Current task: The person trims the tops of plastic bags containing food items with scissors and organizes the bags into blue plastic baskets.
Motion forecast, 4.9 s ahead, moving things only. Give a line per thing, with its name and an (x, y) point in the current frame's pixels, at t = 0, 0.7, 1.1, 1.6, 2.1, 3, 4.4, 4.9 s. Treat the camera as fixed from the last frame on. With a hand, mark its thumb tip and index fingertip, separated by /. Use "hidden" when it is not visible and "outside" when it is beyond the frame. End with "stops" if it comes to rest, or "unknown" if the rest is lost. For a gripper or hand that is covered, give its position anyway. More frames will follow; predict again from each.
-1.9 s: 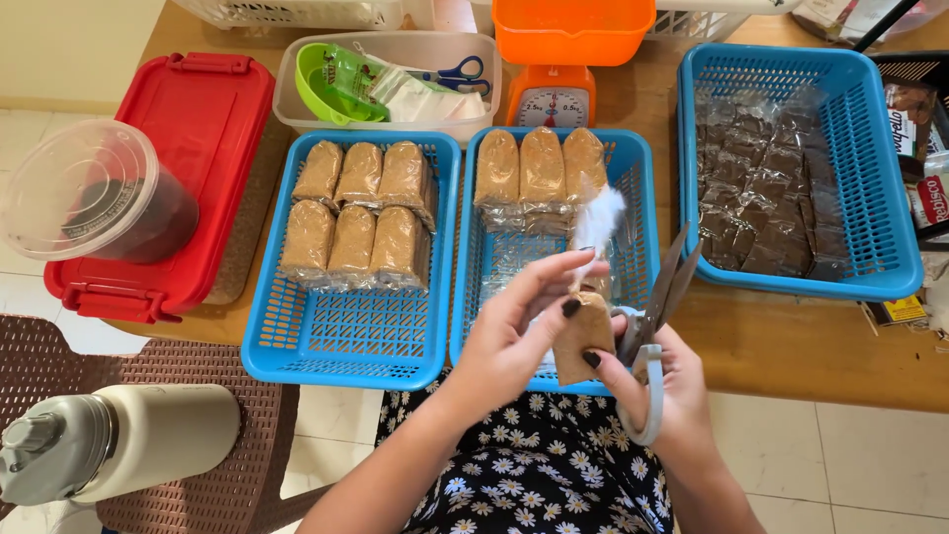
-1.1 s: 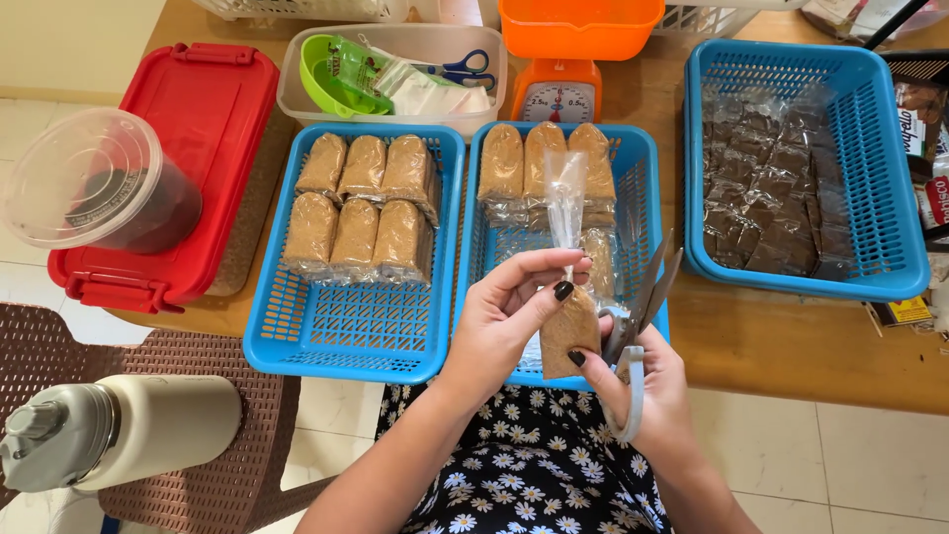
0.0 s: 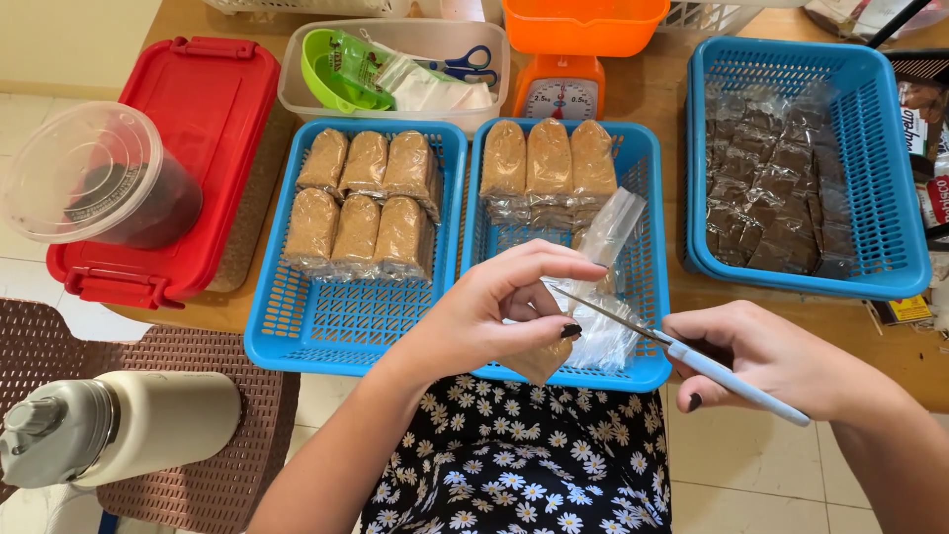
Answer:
large scissors with pale blue-grey handles: (670, 344) (703, 361) (661, 314) (698, 300) (682, 308) (671, 302) (704, 306) (693, 308)
small plastic bag of brown sugar: (540, 353) (537, 348) (589, 324) (624, 312) (608, 322) (336, 224) (353, 227) (353, 227)
small plastic bag of brown sugar: (596, 261) (596, 261) (596, 261) (596, 261) (596, 261) (596, 261) (613, 258) (616, 238)
left hand: (569, 326)/(598, 280) (560, 321)/(584, 267) (576, 266)/(582, 226) (534, 273)/(527, 250) (596, 310)/(611, 270) (342, 199)/(339, 190) (581, 257)/(564, 253) (579, 242)/(577, 234)
right hand: (672, 398)/(693, 386) (689, 392)/(691, 382) (604, 338)/(618, 315) (638, 317)/(653, 302) (622, 331)/(637, 311) (619, 323)/(622, 315) (650, 316)/(643, 313) (639, 319)/(635, 313)

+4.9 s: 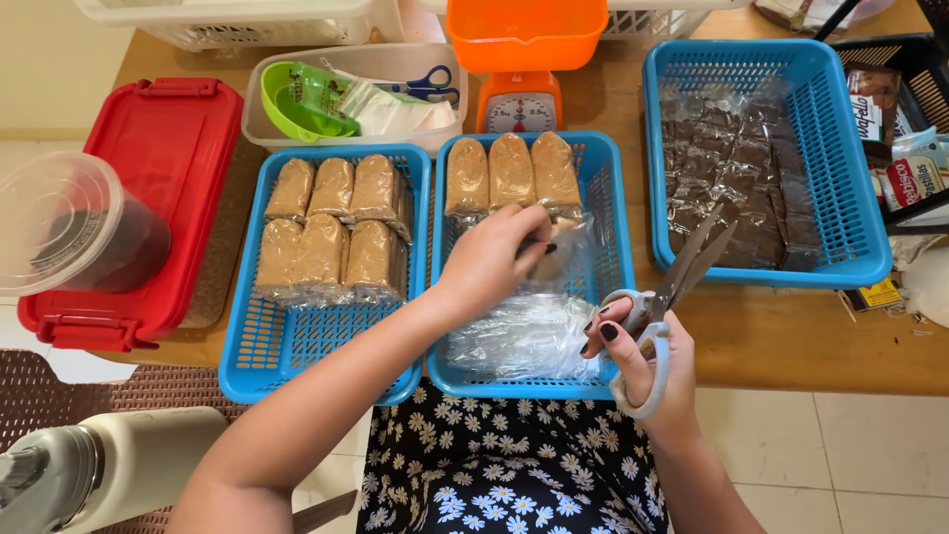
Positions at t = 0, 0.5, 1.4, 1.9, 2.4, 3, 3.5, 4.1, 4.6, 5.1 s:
large scissors with pale blue-grey handles: (657, 309) (647, 307) (644, 305) (625, 311) (628, 315) (609, 344) (632, 340) (641, 361) (643, 359) (638, 369)
small plastic bag of brown sugar: (549, 252) (524, 237) (530, 214) (549, 304) (557, 326) (535, 356) (486, 350) (489, 377) (493, 376) (503, 385)
left hand: (545, 250)/(543, 242) (526, 252)/(519, 247) (510, 235)/(512, 216) (542, 323)/(542, 296) (549, 346)/(548, 311) (519, 314)/(548, 295) (500, 312)/(520, 282) (523, 346)/(544, 311) (523, 349)/(548, 320) (533, 359)/(561, 325)
right hand: (605, 324)/(602, 317) (595, 325)/(595, 318) (592, 322)/(594, 311) (572, 336)/(584, 314) (576, 350)/(578, 327) (560, 377)/(557, 358) (607, 384)/(600, 350) (640, 419)/(672, 407) (635, 405)/(665, 408) (635, 422)/(673, 409)

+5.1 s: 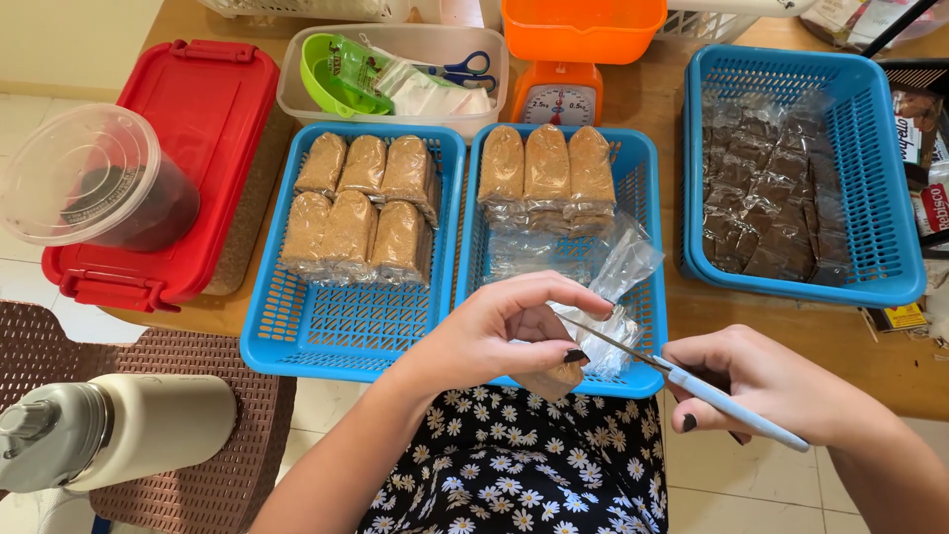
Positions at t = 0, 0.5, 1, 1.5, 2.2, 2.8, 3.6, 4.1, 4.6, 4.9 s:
large scissors with pale blue-grey handles: (669, 369) (706, 339) (695, 309) (666, 315) (681, 295) (680, 295) (671, 300) (666, 301) (662, 302) (657, 314)
small plastic bag of brown sugar: (550, 371) (553, 331) (627, 331) (610, 336) (409, 244) (397, 232) (404, 232) stops
small plastic bag of brown sugar: (501, 163) (501, 163) (501, 163) (501, 163) (501, 163) (501, 163) (501, 163) (506, 166) (561, 234) (591, 306)
left hand: (572, 350)/(604, 318) (564, 318)/(586, 267) (544, 284)/(561, 271) (594, 315)/(602, 265) (416, 199)/(416, 190) (396, 202)/(378, 185) (460, 200)/(450, 176) (503, 159)/(486, 142) (526, 228)/(530, 219) (568, 299)/(569, 276)
right hand: (665, 421)/(701, 411) (675, 404)/(664, 362) (642, 344)/(651, 305) (619, 346)/(629, 322) (628, 318)/(631, 303) (631, 318)/(632, 306) (626, 318)/(628, 307) (620, 320)/(625, 305) (615, 323)/(616, 304) (596, 338)/(612, 318)

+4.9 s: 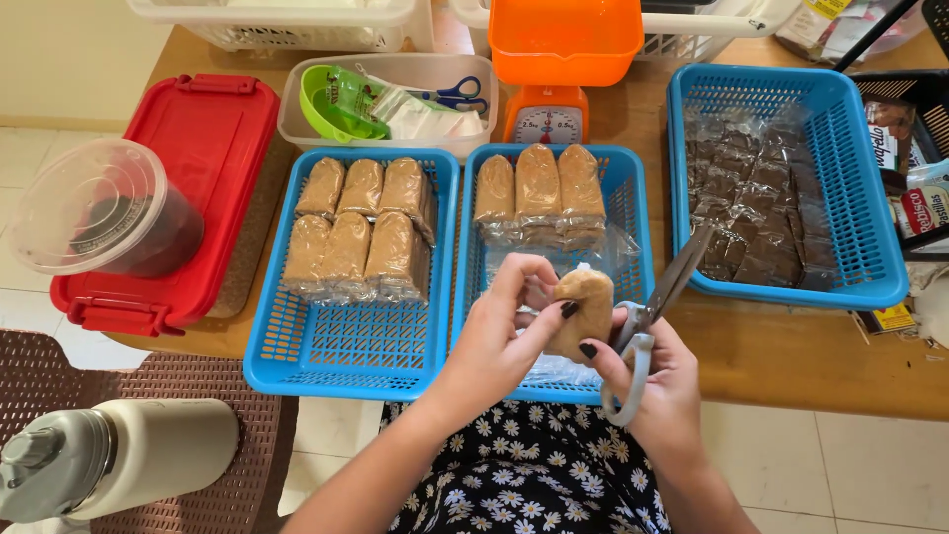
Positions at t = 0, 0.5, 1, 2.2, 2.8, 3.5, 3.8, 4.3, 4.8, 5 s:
large scissors with pale blue-grey handles: (647, 320) (621, 346) (687, 390) (672, 377) (663, 330) (678, 331) (658, 329) (675, 322) (677, 316) (678, 314)
small plastic bag of brown sugar: (580, 314) (560, 348) (545, 357) (535, 389) (579, 344) (600, 343) (581, 343) (407, 305) (317, 332) (316, 334)
left hand: (558, 309)/(558, 287) (553, 303)/(568, 291) (552, 319)/(586, 284) (567, 364)/(604, 318) (579, 303)/(589, 247) (567, 305)/(585, 270) (568, 332)/(580, 291) (404, 282)/(415, 263) (322, 307)/(319, 307) (317, 306)/(317, 306)
right hand: (588, 347)/(604, 327) (581, 375)/(587, 352) (664, 420)/(652, 390) (674, 417)/(703, 419) (604, 377)/(621, 341) (618, 358)/(632, 339) (600, 357)/(614, 336) (616, 345)/(624, 329) (622, 336)/(629, 328) (622, 336)/(629, 328)

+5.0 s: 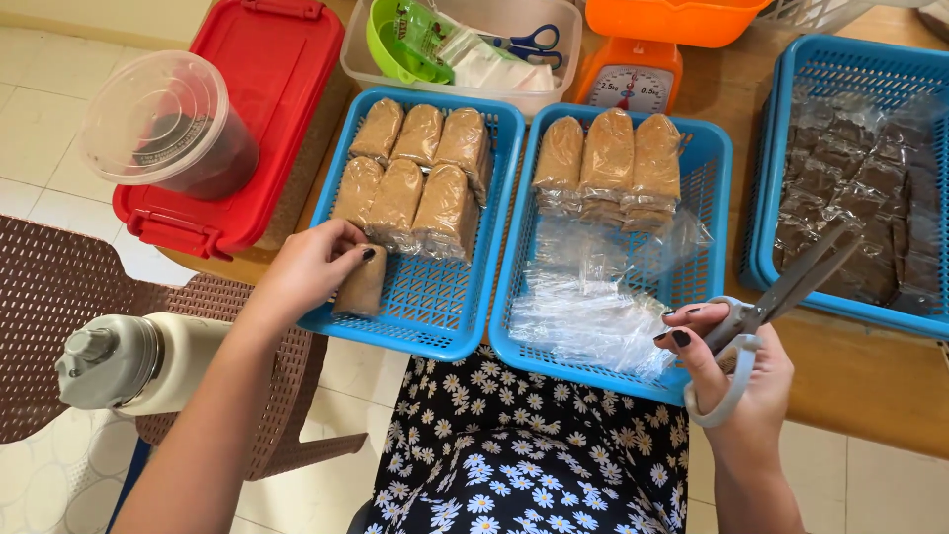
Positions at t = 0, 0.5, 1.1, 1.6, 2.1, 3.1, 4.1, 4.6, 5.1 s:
large scissors with pale blue-grey handles: (753, 317) (760, 319) (749, 319) (742, 317) (742, 311) (695, 328) (708, 346) (727, 357) (721, 353)
small plastic bag of brown sugar: (608, 150) (608, 150) (608, 150) (612, 151) (632, 161) (629, 331) (596, 333) (582, 355) (580, 353)
left hand: (362, 251)/(362, 251) (358, 277)/(363, 276) (395, 278)/(378, 273) (613, 149)/(593, 121) (625, 166)/(622, 126) (622, 279)/(633, 236) (619, 295)/(641, 238) (613, 326)/(652, 273) (613, 328)/(651, 274)
right hand: (683, 331)/(692, 323) (688, 329)/(697, 323) (685, 332)/(694, 323) (678, 331)/(686, 321) (684, 323)/(687, 312) (631, 347)/(634, 315) (704, 400)/(683, 370) (740, 406)/(741, 407) (722, 396)/(706, 401)

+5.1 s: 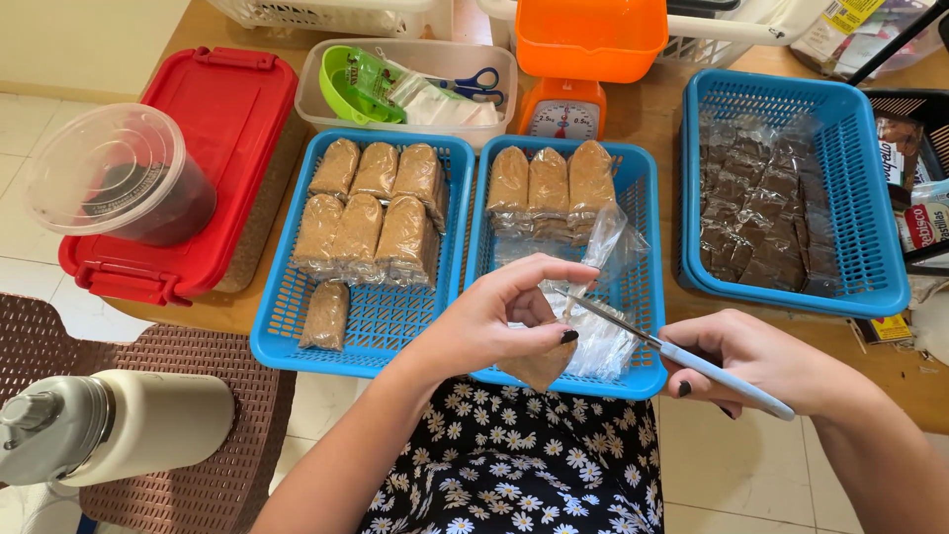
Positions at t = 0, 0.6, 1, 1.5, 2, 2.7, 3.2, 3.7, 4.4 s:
large scissors with pale blue-grey handles: (664, 347) (684, 351) (653, 315) (672, 318) (652, 320) (651, 314) (657, 317) (659, 314) (666, 309)
small plastic bag of brown sugar: (540, 359) (539, 347) (584, 335) (601, 334) (583, 333) (356, 319) (361, 322) (362, 320) (368, 297)
left hand: (566, 332)/(594, 280) (560, 324)/(584, 267) (575, 279)/(578, 239) (557, 289)/(555, 261) (574, 318)/(585, 295) (358, 293)/(362, 302) (359, 328)/(351, 316) (351, 348)/(371, 301) (593, 189)/(570, 173)
right hand: (669, 384)/(658, 394) (667, 379)/(685, 382) (598, 341)/(612, 330) (618, 343)/(630, 336) (598, 345)/(613, 331) (604, 337)/(609, 325) (612, 337)/(615, 327) (612, 336)/(616, 326) (618, 326)/(619, 322)

